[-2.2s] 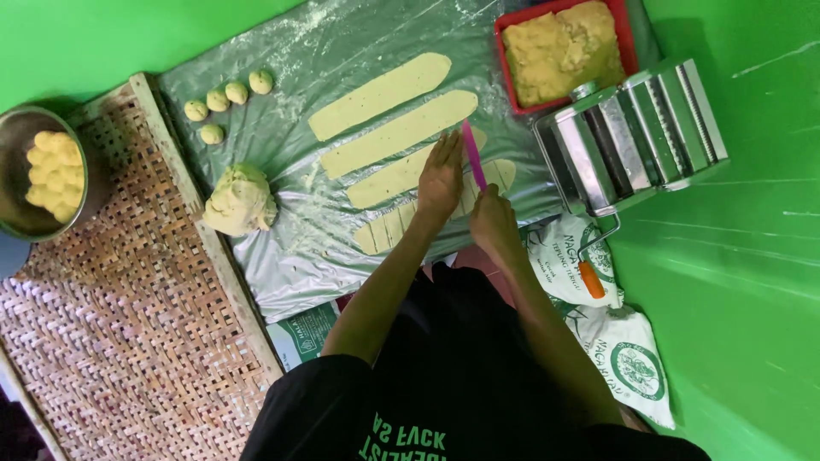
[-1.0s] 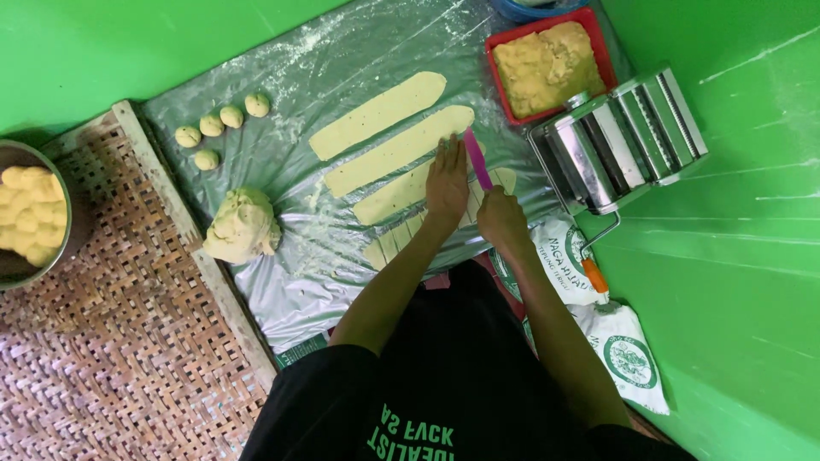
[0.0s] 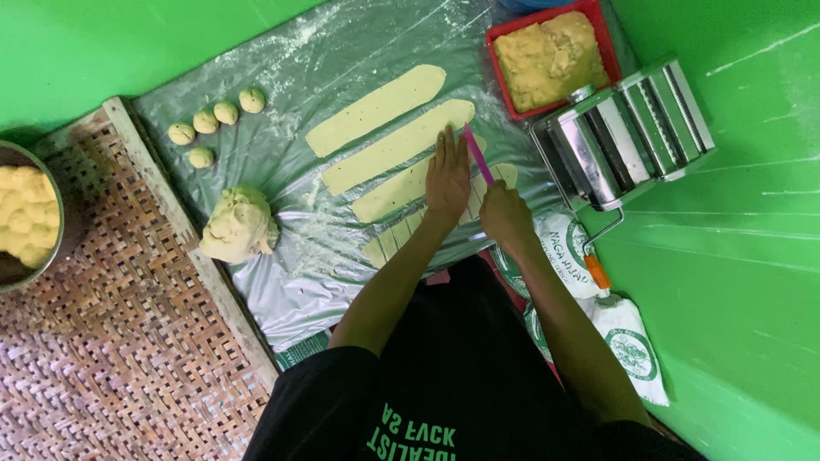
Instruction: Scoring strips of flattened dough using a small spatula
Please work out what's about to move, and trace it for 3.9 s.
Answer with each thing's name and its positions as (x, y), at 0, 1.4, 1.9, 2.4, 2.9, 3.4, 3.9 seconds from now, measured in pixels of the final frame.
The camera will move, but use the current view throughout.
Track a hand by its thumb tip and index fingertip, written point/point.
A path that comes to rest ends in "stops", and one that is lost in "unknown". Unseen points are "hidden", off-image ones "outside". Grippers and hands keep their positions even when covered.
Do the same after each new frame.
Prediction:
small pink spatula: (479, 158) (479, 177) (482, 183) (498, 171) (480, 157) stops
right hand: (487, 191)/(492, 198) (484, 213)/(487, 220) (490, 219)/(493, 227) (507, 205)/(508, 210) (492, 187)/(493, 195) (495, 183)/(496, 193) (479, 186)/(485, 196)

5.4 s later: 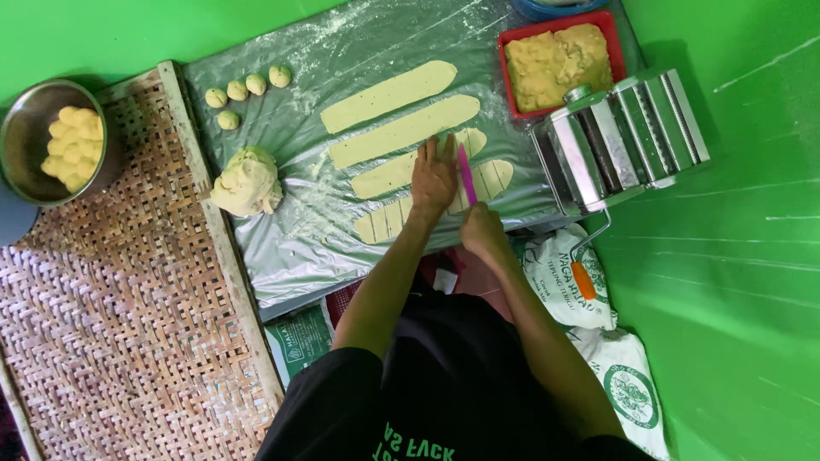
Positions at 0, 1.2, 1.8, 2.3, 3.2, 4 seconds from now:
small pink spatula: (468, 177) (486, 186) (460, 169) (469, 166) (467, 160) (473, 163)
right hand: (468, 214)/(473, 218) (487, 220)/(490, 235) (465, 199)/(467, 210) (471, 196)/(474, 207) (469, 192)/(477, 200) (477, 193)/(477, 204)

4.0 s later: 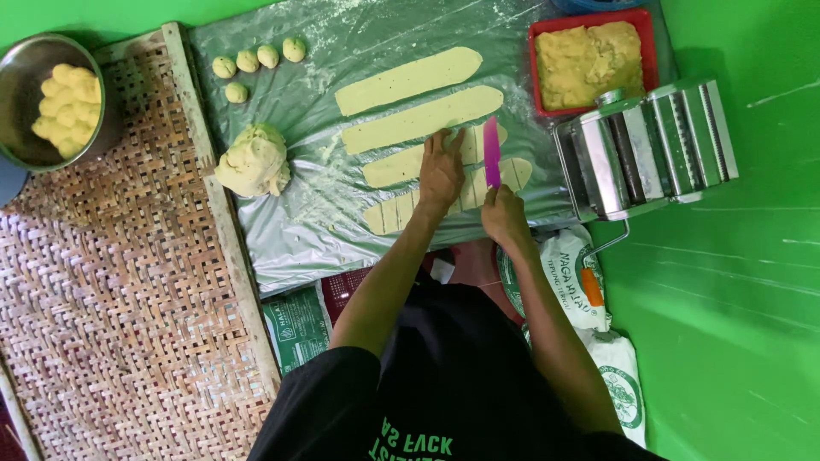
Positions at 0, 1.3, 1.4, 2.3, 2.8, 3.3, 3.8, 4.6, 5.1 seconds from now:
small pink spatula: (492, 156) (469, 153) (468, 152) (458, 155) (457, 165) (462, 163) (460, 186) (482, 175) (447, 163)
left hand: (457, 156)/(463, 133) (459, 150)/(461, 131) (460, 152)/(462, 131) (456, 160)/(458, 132) (454, 157)/(457, 130) (449, 163)/(452, 141) (451, 162)/(453, 145) (438, 152)/(447, 137) (444, 157)/(445, 139)
right hand: (494, 187)/(492, 198) (463, 193)/(467, 197) (463, 193)/(468, 196) (444, 194)/(448, 204) (452, 197)/(453, 208) (454, 195)/(457, 208) (455, 217)/(459, 228) (476, 209)/(478, 220) (439, 197)/(444, 201)

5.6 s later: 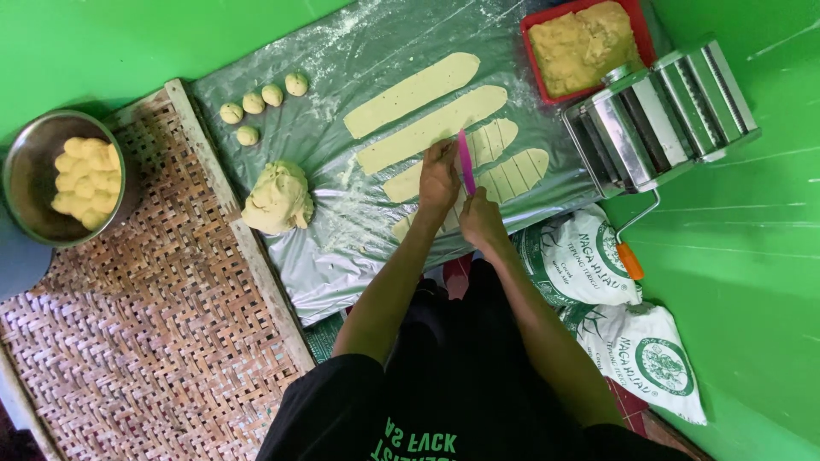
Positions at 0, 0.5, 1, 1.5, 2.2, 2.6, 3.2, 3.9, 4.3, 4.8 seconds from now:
small pink spatula: (466, 165) (463, 165) (462, 165) (463, 171) (467, 183) (469, 189) (480, 185) (450, 171) stops
left hand: (453, 164)/(459, 144) (451, 165)/(458, 148) (453, 165)/(457, 147) (455, 164)/(458, 145) (456, 163)/(457, 140) (454, 169)/(453, 140) (428, 165)/(435, 149) (436, 166)/(440, 150) stops
right hand: (468, 198)/(469, 203) (461, 199)/(467, 204) (462, 202)/(466, 206) (460, 211)/(464, 216) (467, 220)/(470, 226) (472, 220)/(475, 227) (476, 223)/(478, 231) (448, 210)/(451, 216) (440, 209)/(448, 211) (440, 208)/(447, 209)

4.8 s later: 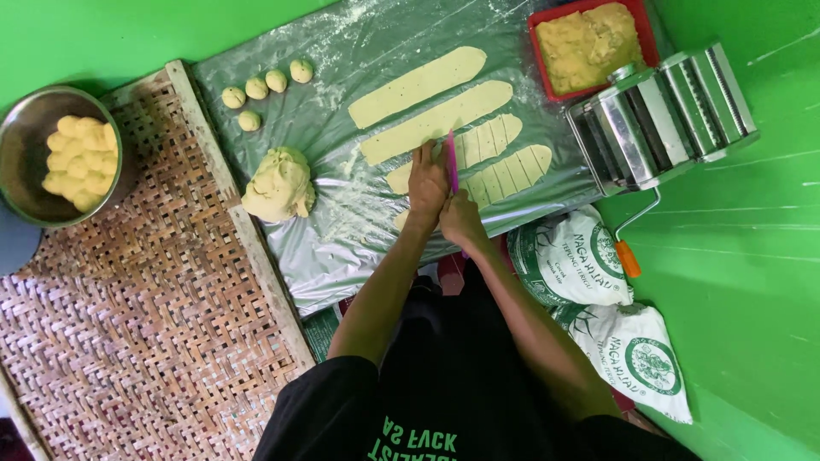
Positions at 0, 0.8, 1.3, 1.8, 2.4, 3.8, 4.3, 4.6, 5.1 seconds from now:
small pink spatula: (452, 163) (452, 168) (454, 179) (453, 180) (456, 192) (442, 168) (442, 169) (443, 163) (439, 175)
left hand: (442, 164)/(444, 146) (440, 161)/(445, 143) (426, 156)/(435, 137) (433, 172)/(430, 152) (434, 170)/(430, 153) (433, 163)/(435, 149) stops
right hand: (446, 202)/(452, 204) (445, 204)/(451, 209) (451, 217)/(456, 219) (448, 220)/(454, 224) (454, 233)/(461, 230) (440, 203)/(443, 212) (439, 205)/(443, 215) (438, 199)/(442, 211) (434, 216)/(442, 222)

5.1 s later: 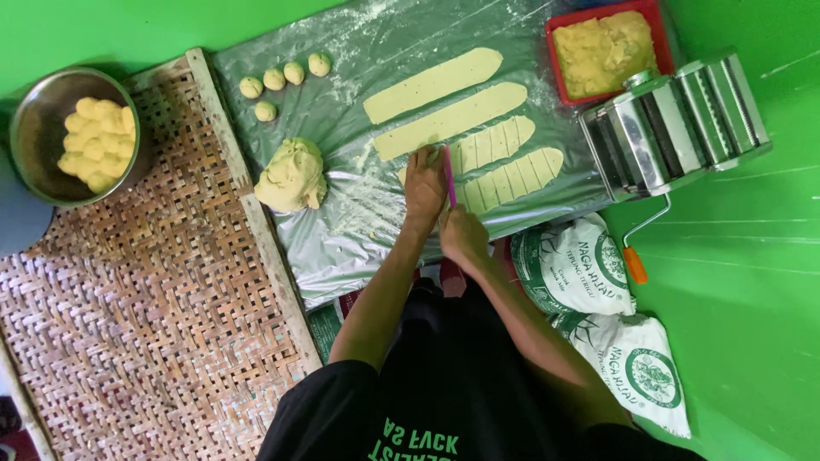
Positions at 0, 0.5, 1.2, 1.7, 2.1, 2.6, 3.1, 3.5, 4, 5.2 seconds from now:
small pink spatula: (450, 178) (452, 185) (456, 202) (456, 173) (442, 171) (440, 176) (440, 180) (440, 187) (442, 201) (426, 178)
left hand: (441, 165)/(444, 152) (438, 165)/(443, 152) (433, 175)/(433, 157) (433, 173)/(430, 154) (432, 172)/(432, 158) (432, 173)/(432, 161) (431, 171)/(432, 158) (431, 171)/(432, 157) (429, 169)/(430, 154) (412, 174)/(414, 165)
right hand: (442, 218)/(450, 226) (447, 223)/(450, 232) (454, 237)/(458, 248) (455, 205)/(457, 218) (442, 206)/(447, 219) (443, 204)/(447, 220) (437, 212)/(443, 228) (439, 222)/(445, 236) (439, 234)/(448, 248) (425, 214)/(433, 223)

